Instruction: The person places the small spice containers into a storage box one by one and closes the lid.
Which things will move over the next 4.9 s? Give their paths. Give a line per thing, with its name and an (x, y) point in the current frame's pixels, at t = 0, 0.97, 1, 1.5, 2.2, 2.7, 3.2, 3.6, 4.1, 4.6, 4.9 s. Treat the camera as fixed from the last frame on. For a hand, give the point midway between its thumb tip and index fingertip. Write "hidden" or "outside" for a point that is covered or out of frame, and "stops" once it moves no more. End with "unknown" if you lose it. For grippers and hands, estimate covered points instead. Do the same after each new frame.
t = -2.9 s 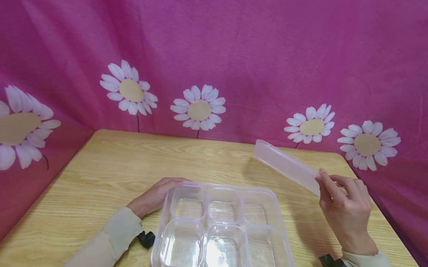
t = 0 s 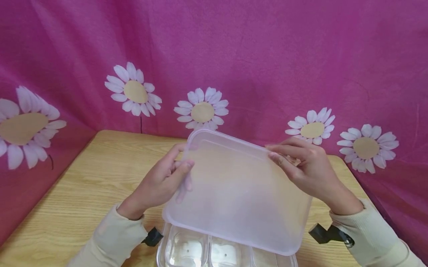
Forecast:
translucent plastic lid: (241, 191) (234, 188) (234, 191) (233, 202) (229, 221) (228, 224) (227, 226) stops
left hand: (199, 157) (191, 151) (191, 152) (191, 163) (193, 182) (192, 187) (191, 189) (191, 191) stops
right hand: (270, 153) (284, 158) (283, 158) (279, 168) (273, 189) (272, 193) stops

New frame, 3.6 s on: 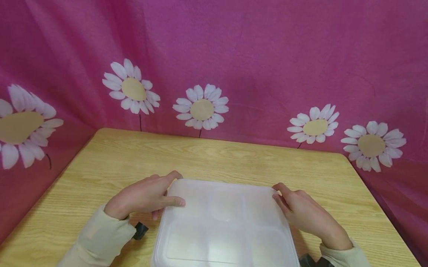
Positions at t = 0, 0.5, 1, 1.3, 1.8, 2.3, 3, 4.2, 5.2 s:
translucent plastic lid: (225, 227) (225, 227) (226, 228) (226, 228) (226, 227) (226, 228) (227, 226) (227, 207) (226, 202)
clear storage box with six small containers: (225, 232) (225, 232) (225, 232) (225, 232) (225, 232) (225, 232) (227, 232) (228, 213) (226, 209)
left hand: (189, 190) (189, 191) (186, 191) (186, 190) (187, 185) (187, 185) (187, 185) (184, 181) (181, 209)
right hand: (271, 192) (271, 192) (271, 193) (272, 193) (272, 192) (272, 191) (271, 193) (278, 191) (283, 218)

